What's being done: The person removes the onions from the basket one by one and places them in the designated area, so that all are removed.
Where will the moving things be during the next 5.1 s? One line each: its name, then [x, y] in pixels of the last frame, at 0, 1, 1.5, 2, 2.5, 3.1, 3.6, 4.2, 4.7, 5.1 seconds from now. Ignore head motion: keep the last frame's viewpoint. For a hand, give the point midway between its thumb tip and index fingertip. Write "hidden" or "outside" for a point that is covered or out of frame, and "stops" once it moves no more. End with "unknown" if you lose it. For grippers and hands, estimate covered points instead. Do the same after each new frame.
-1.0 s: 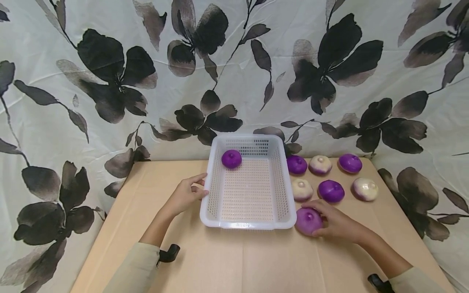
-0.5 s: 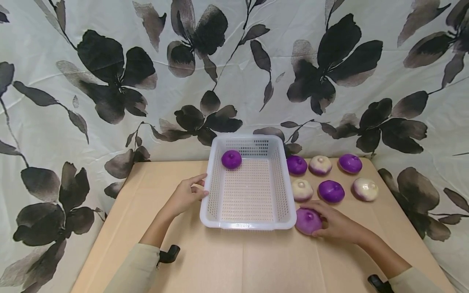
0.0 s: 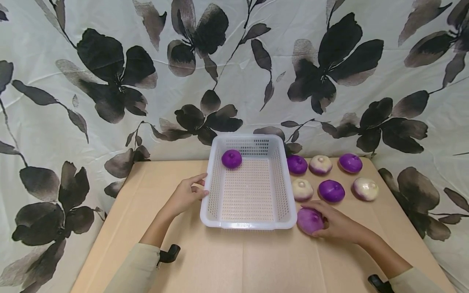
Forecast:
right hand: [305, 222] [307, 220] [310, 206] [287, 172] [250, 159] [235, 156] [232, 157] [230, 158] [230, 157] [229, 150]

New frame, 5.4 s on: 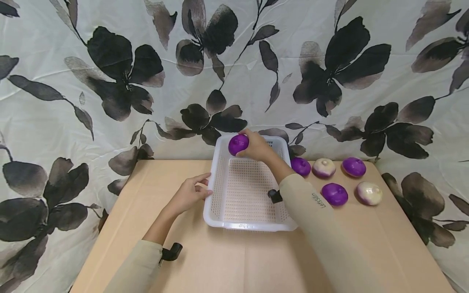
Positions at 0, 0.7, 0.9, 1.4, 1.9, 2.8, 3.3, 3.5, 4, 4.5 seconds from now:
dark purple onion: [239, 146] [260, 146] [268, 150] [299, 160] [321, 179] [348, 214] [347, 222] stops
right hand: [237, 144] [257, 145] [266, 148] [298, 160] [321, 179] [348, 215] [348, 223] stops

